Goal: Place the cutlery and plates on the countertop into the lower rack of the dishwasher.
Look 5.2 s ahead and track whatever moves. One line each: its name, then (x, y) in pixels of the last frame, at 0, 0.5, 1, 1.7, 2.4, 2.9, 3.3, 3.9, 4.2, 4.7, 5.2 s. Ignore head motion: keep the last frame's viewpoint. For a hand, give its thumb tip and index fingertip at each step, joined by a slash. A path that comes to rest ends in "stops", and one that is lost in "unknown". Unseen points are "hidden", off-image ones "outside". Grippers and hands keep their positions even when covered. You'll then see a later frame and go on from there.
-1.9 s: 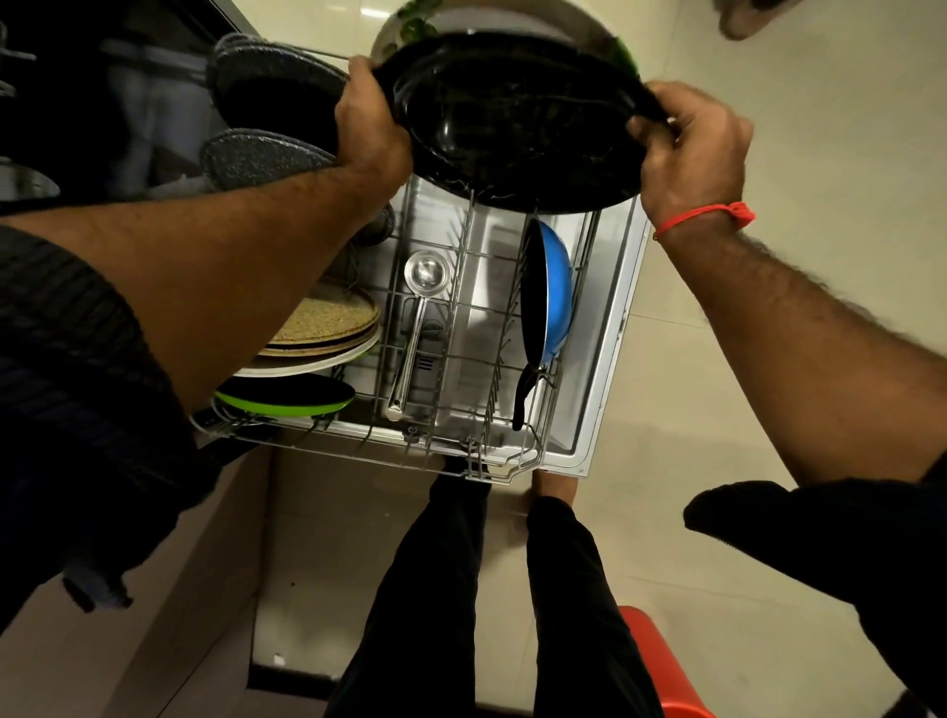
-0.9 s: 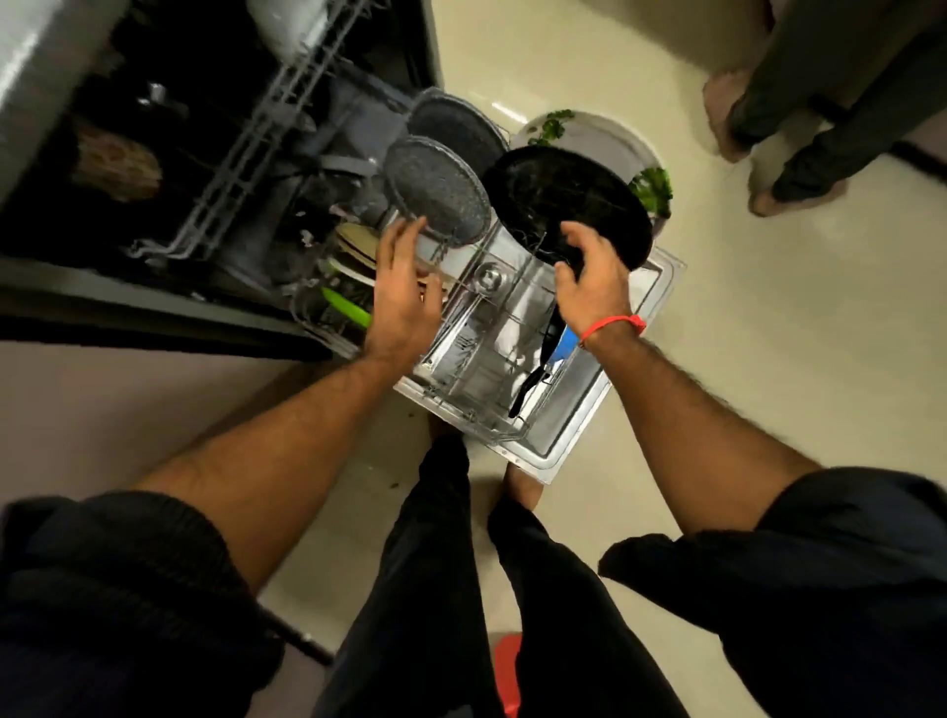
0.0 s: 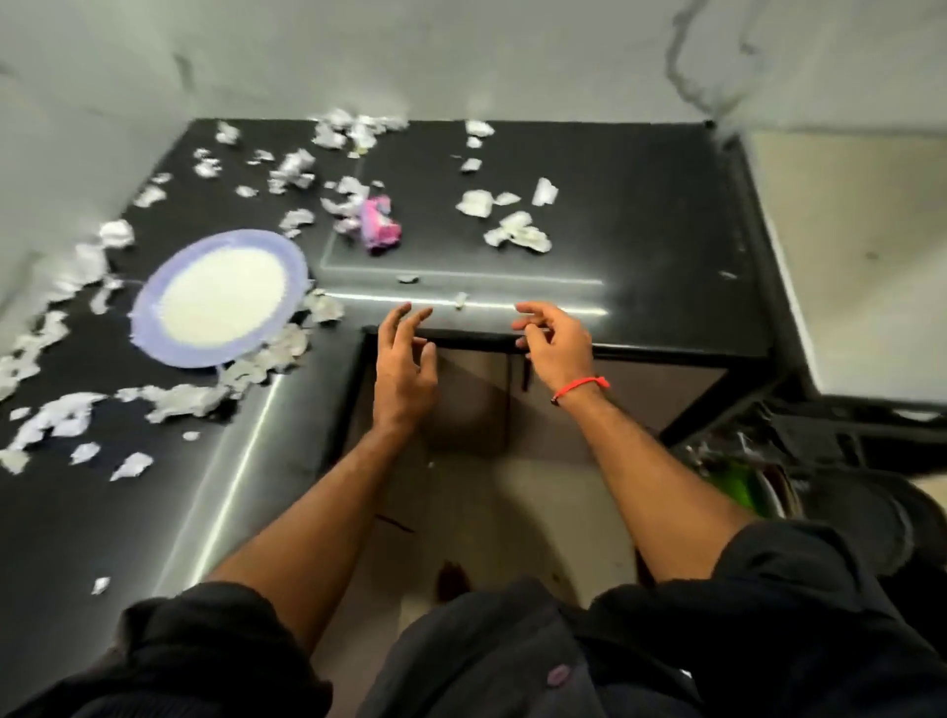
white plate with blue patterned rim: (219, 298) (219, 298) (225, 295) (238, 266) (489, 298) (762, 474) (807, 623) (743, 609) (737, 616) (758, 623) (753, 616)
left hand: (427, 349)/(428, 313) (203, 372)/(181, 352) (198, 355)/(172, 347) (215, 347)/(173, 319) (402, 274)/(399, 258) (707, 402)/(737, 390) (776, 521)/(776, 532) (735, 540)/(731, 538) (731, 545)/(729, 546) (756, 559)/(749, 568) (766, 571)/(743, 569)
right hand: (536, 333)/(517, 314) (322, 305)/(306, 292) (290, 287)/(319, 250) (312, 258)/(315, 236) (585, 319)/(587, 270) (891, 572)/(904, 552) outside/(896, 716) (781, 699)/(779, 689) (778, 707)/(771, 693) (780, 712)/(774, 701) (770, 700)/(773, 698)

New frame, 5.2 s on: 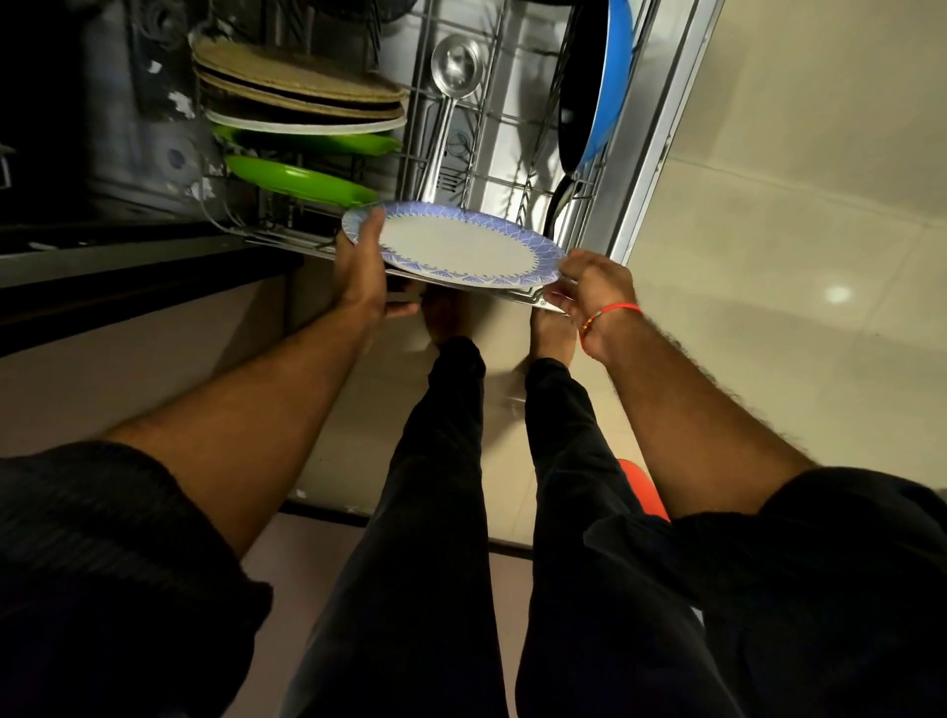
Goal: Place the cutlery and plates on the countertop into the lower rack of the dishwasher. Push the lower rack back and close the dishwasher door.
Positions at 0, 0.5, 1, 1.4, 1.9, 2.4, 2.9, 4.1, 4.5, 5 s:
white plate with blue patterned rim: (454, 244) (453, 244) (278, 145) stops
lower wire dishwasher rack: (429, 118) (429, 118) (429, 118) (429, 118) (429, 118) (429, 118) (527, 106) (276, 16) outside outside
left hand: (379, 215)/(384, 232) (369, 216)/(392, 248) (384, 294)/(404, 303) (480, 307)/(470, 317) (647, 268)/(638, 260) (662, 180)/(595, 164) (630, 129)/(584, 144) (362, 50)/(305, 65) (298, 40)/(232, 39) (232, 60)/(141, 9)
right hand: (560, 273)/(561, 258) (557, 268)/(558, 252) (590, 254)/(588, 246) (633, 191)/(633, 174) (675, 91)/(654, 58) (686, 76)/(642, 6) (617, 103)/(605, 21) (354, 12)/outside outside outside

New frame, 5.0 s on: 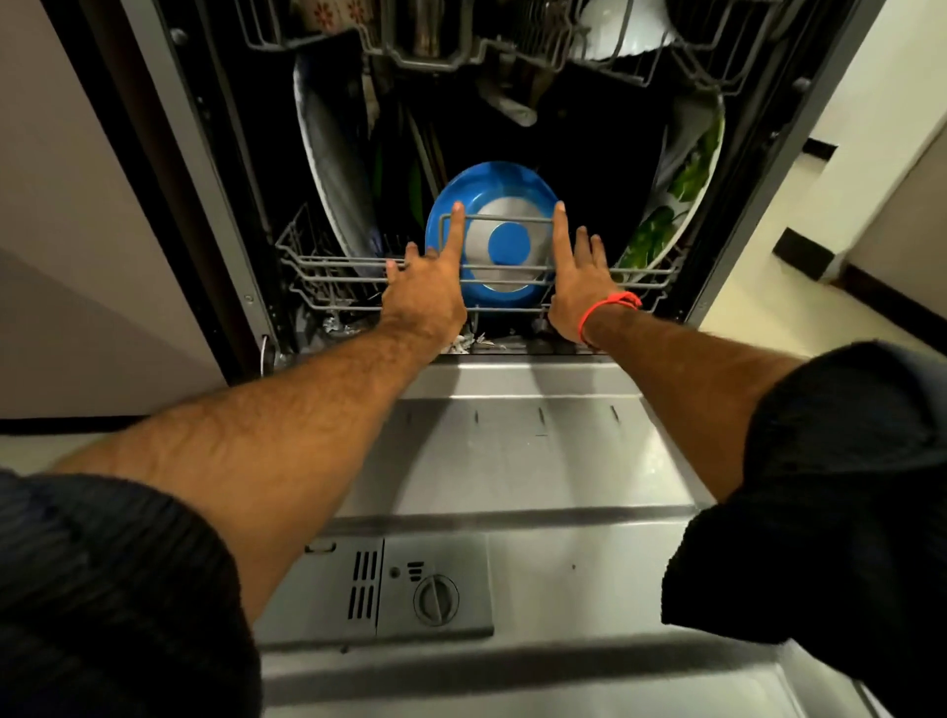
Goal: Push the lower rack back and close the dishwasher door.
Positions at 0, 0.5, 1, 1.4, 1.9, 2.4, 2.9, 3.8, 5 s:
lower wire dishwasher rack: (488, 259) (479, 271) (491, 297) (491, 297) (491, 297) (491, 297) (491, 297) hidden hidden
stainless steel dishwasher door: (511, 540) (511, 540) (511, 540) (511, 540) (521, 649) (552, 705) (591, 374) (530, 98) (518, 63)
left hand: (447, 293)/(454, 201) (431, 318)/(461, 213) (472, 637)/(453, 520) outside outside unknown
right hand: (571, 308)/(565, 210) (558, 343)/(561, 255) (612, 607)/(594, 513) outside outside unknown

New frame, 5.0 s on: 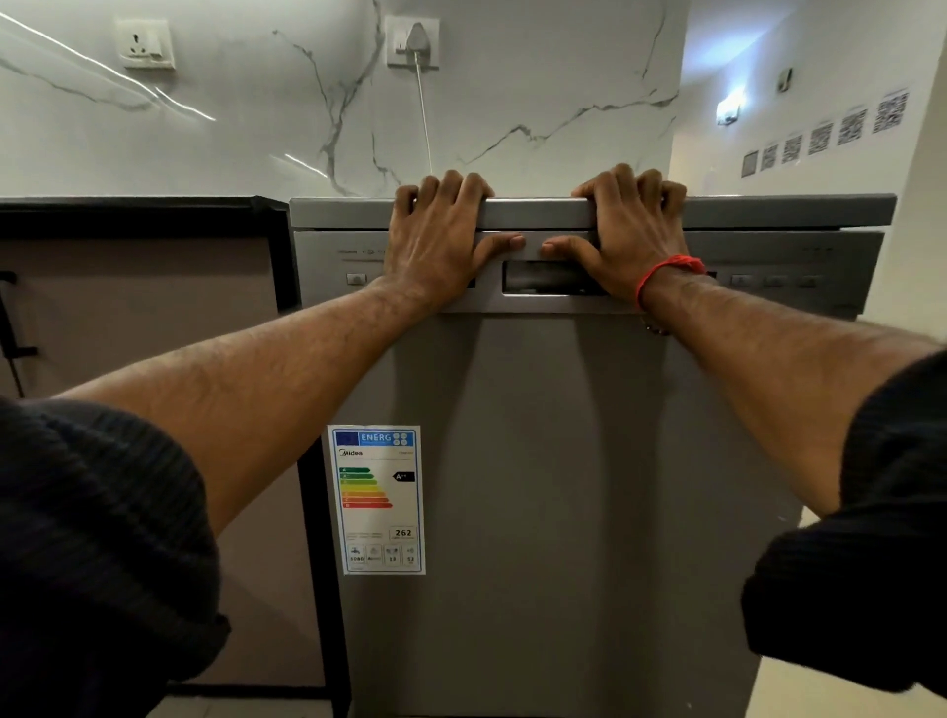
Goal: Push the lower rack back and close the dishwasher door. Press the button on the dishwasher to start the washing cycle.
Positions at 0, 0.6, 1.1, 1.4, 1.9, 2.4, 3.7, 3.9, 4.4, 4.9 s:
stainless steel dishwasher door: (555, 466) (550, 446) (551, 427) stops
left hand: (523, 239)/(477, 206) (493, 219)/(485, 192) (432, 215)/(479, 196) (421, 212)/(481, 195) (444, 137)/(460, 142) (409, 40)/(421, 47) (380, 63)/(370, 72) (379, 50)/(372, 54) (376, 1)/(370, 3) (344, 63)/(348, 61)
right hand: (545, 247)/(589, 204) (542, 235)/(580, 207) (591, 197)/(575, 194) (601, 185)/(580, 198) (567, 102)/(547, 126) (493, 47)/(480, 55) (410, 49)/(410, 34) (409, 45)/(408, 32) (428, 12)/(423, 7) (470, 69)/(454, 67)

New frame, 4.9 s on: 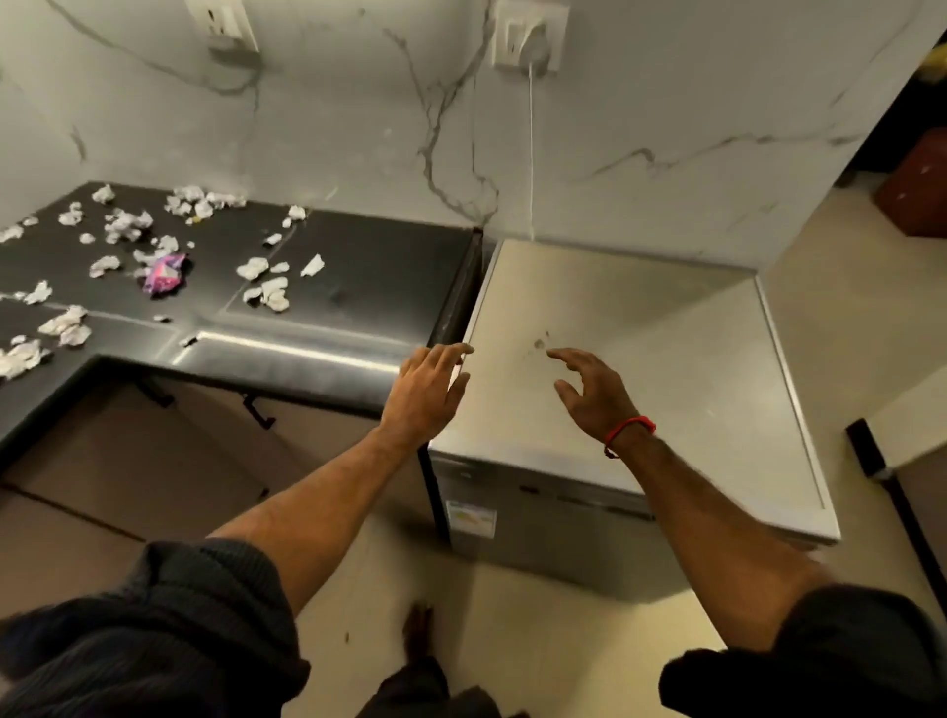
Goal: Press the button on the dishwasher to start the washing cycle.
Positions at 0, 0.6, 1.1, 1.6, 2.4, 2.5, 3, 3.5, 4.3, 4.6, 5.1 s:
left hand: (463, 384)/(465, 361) (434, 481)/(444, 437) (465, 486)/(440, 440) (464, 475)/(439, 439) (463, 488)/(440, 443) (464, 487)/(440, 443) (473, 486)/(439, 443) (491, 484)/(437, 440) (490, 484)/(435, 441) (489, 485)/(435, 441) (568, 590)/(565, 529)
right hand: (558, 395)/(549, 364) (527, 499)/(511, 457) (520, 505)/(514, 468) (545, 505)/(545, 463) (486, 481)/(540, 462) (486, 481)/(540, 462) (493, 481)/(542, 462) (561, 509)/(572, 468) (567, 507)/(582, 469) (569, 510)/(582, 470) (632, 568)/(661, 526)

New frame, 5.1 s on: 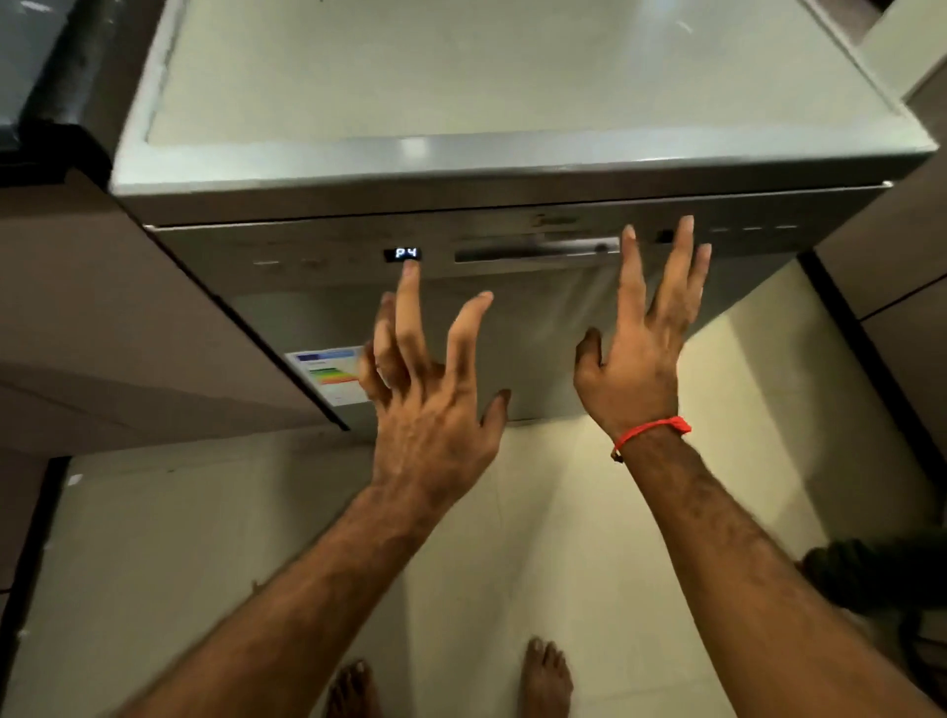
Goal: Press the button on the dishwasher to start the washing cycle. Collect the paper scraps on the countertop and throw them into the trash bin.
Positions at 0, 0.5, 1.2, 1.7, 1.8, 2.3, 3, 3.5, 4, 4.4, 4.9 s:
left hand: (510, 400)/(478, 296) (712, 388)/(707, 276) (614, 409)/(599, 293) (429, 405)/(368, 305) (413, 408)/(347, 310) (386, 383)/(320, 275) (224, 315)/(228, 153) (231, 296)/(252, 172) outside outside outside
right hand: (601, 333)/(641, 231) (706, 359)/(735, 273) (687, 305)/(713, 254) (457, 382)/(430, 305) (444, 383)/(421, 304) (462, 331)/(419, 276) (501, 256)/(429, 158) (465, 193)/(435, 183) (153, 82)/(171, 61) outside outside

